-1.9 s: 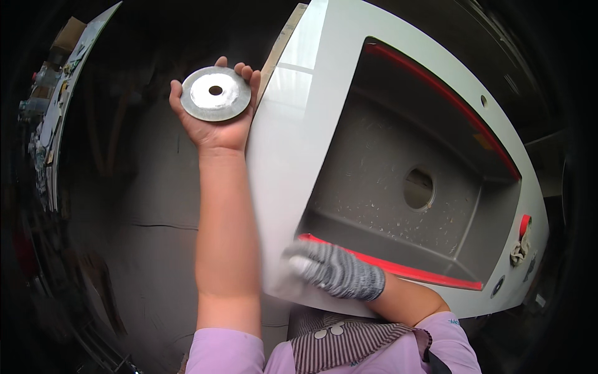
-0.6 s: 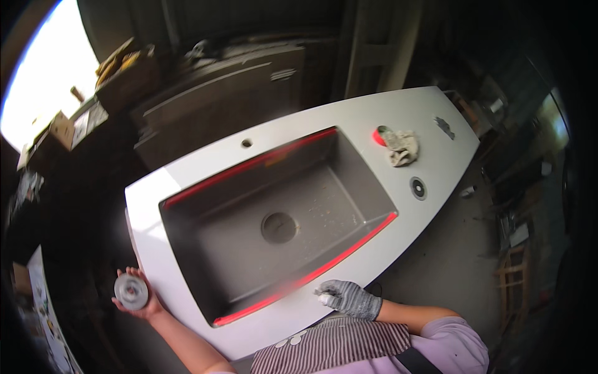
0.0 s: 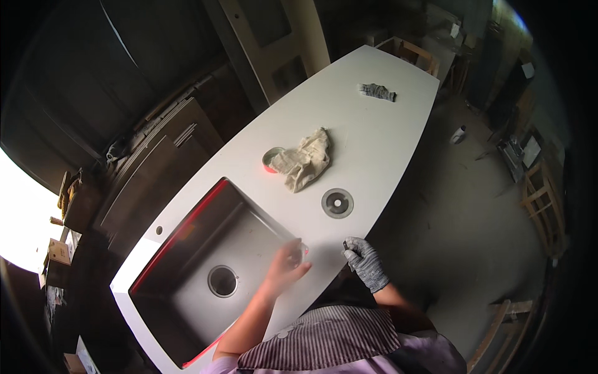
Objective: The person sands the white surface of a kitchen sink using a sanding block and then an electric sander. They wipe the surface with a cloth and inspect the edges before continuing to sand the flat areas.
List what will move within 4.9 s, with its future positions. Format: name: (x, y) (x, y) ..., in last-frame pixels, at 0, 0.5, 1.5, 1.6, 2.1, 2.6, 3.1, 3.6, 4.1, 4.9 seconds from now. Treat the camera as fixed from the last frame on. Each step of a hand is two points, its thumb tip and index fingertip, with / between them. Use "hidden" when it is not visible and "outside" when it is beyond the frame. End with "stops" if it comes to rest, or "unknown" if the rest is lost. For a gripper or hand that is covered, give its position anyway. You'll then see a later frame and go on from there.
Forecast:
round metal grinding disc: (298, 254) hidden hidden hidden hidden hidden (321, 206) stops
teal corded angle grinder: hidden hidden hidden hidden outside outside outside outside outside (110, 373)
thin metal scraper blade: (346, 246) (358, 188) hidden hidden hidden hidden hidden hidden hidden (341, 182)
left hand: (306, 265)/(297, 244) (358, 215)/(335, 193) outside/(305, 372) outside outside outside outside outside outside outside
right hand: (344, 253)/(344, 244) (368, 183)/(368, 176) (268, 369)/(272, 363) outside outside outside outside outside outside outside

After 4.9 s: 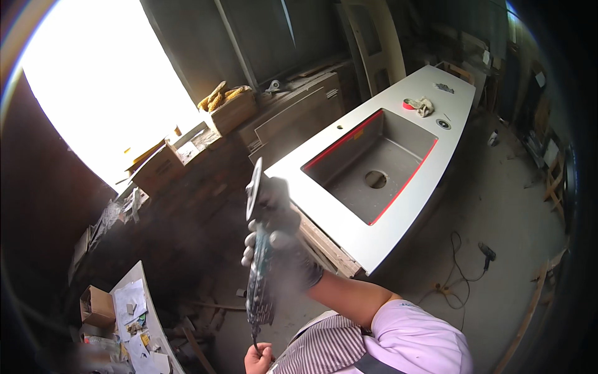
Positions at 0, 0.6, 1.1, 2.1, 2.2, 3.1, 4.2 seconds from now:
teal corded angle grinder: (263, 245) (332, 190) (360, 172) (378, 131) (373, 125) (323, 188) (322, 192)
left hand: (272, 346)/(271, 342) (259, 353)/(257, 354) (332, 242)/(325, 222) (261, 272)/(260, 271) (259, 256)/(256, 255) (297, 226)/(294, 223) (296, 225)/(294, 222)
right hand: (273, 237)/(253, 227) (367, 166)/(324, 159) (387, 162)/(360, 154) (389, 115)/(381, 118) (379, 112)/(376, 120) (322, 197)/(332, 194) (322, 201)/(332, 197)

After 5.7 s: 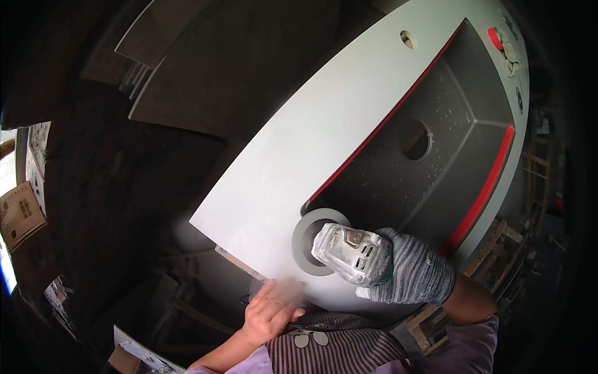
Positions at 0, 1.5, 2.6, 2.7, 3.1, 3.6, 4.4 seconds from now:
teal corded angle grinder: (357, 255) (367, 258) (378, 260) (382, 262) (372, 252) (378, 257) (435, 257)
left hand: (304, 307)/(295, 299) (305, 309)/(298, 298) (309, 310)/(300, 300) (309, 311)/(302, 301) (308, 311)/(302, 303) (310, 312)/(304, 303) (279, 246)/(295, 212)
right hand: (361, 293)/(367, 240) (370, 297)/(375, 245) (377, 299)/(389, 246) (381, 300)/(391, 248) (370, 293)/(382, 238) (377, 295)/(388, 243) (418, 295)/(430, 241)

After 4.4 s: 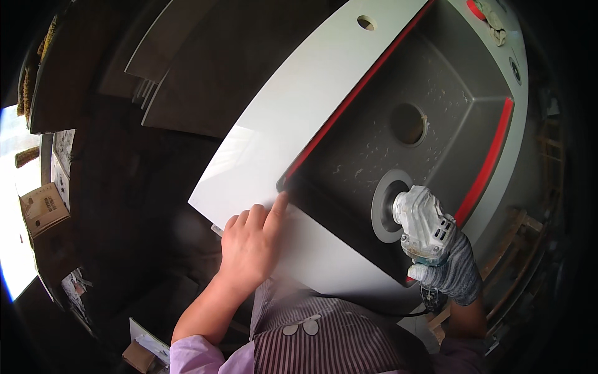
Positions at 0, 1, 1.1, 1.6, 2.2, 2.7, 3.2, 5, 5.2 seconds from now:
teal corded angle grinder: (427, 236) (422, 234) (423, 234) (452, 197) (516, 138) (387, 183) (355, 191) (348, 187) (349, 185)
left hand: (270, 227)/(281, 193) (278, 229)/(287, 195) (293, 243)/(302, 210) (370, 319)/(373, 307) (296, 298)/(288, 294) (338, 287)/(335, 279) (344, 281)/(338, 270) stops
right hand: (410, 276)/(422, 220) (405, 275)/(418, 221) (405, 275)/(419, 220) (448, 219)/(438, 174) (545, 121)/(513, 79) (380, 224)/(397, 157) (359, 223)/(368, 162) (351, 222)/(361, 158) (351, 221)/(362, 158)

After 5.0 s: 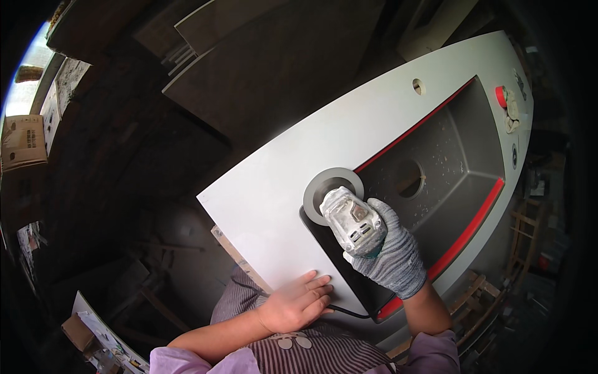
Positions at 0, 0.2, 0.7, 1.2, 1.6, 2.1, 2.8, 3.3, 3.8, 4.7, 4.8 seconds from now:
teal corded angle grinder: (354, 223) (355, 223) (366, 213) (381, 201) (370, 215) (366, 214) (383, 195) (414, 173) (367, 210) (419, 166) (421, 165)
left hand: (326, 306)/(325, 298) (326, 306)/(324, 298) (326, 306)/(323, 297) (325, 306)/(320, 297) (322, 306)/(320, 299) (321, 306)/(320, 298) (317, 304)/(317, 297) stops
right hand: (348, 256)/(373, 201) (348, 255)/(373, 201) (356, 247)/(383, 196) (365, 234)/(394, 186) (359, 248)/(385, 197) (357, 241)/(385, 194) (372, 221)/(399, 181) (396, 193)/(427, 164) (360, 238)/(387, 191) (401, 186)/(430, 156) (405, 182)/(433, 152)

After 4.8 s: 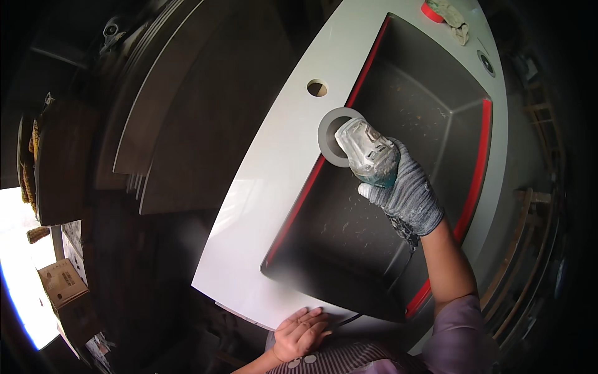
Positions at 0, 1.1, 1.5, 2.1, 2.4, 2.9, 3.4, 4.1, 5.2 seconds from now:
teal corded angle grinder: (372, 161) (431, 190) (463, 231) (476, 312) (484, 330) (487, 333) (539, 227) (521, 86) (377, 127)
left hand: (328, 327)/(323, 321) (337, 189)/(322, 138) (374, 340)/(375, 307) (301, 358)/(295, 354) (313, 366)/(310, 367) (338, 364)/(337, 363) (419, 334)/(420, 336) (458, 324)/(458, 325) (415, 204)/(411, 201)
right hand: (361, 190)/(380, 138) (422, 221)/(427, 168) (472, 232)/(457, 195) (503, 310)/(496, 281) (503, 332)/(501, 308) (498, 337)/(502, 312) (548, 224)/(537, 208) (531, 81)/(500, 57) (397, 151)/(371, 104)

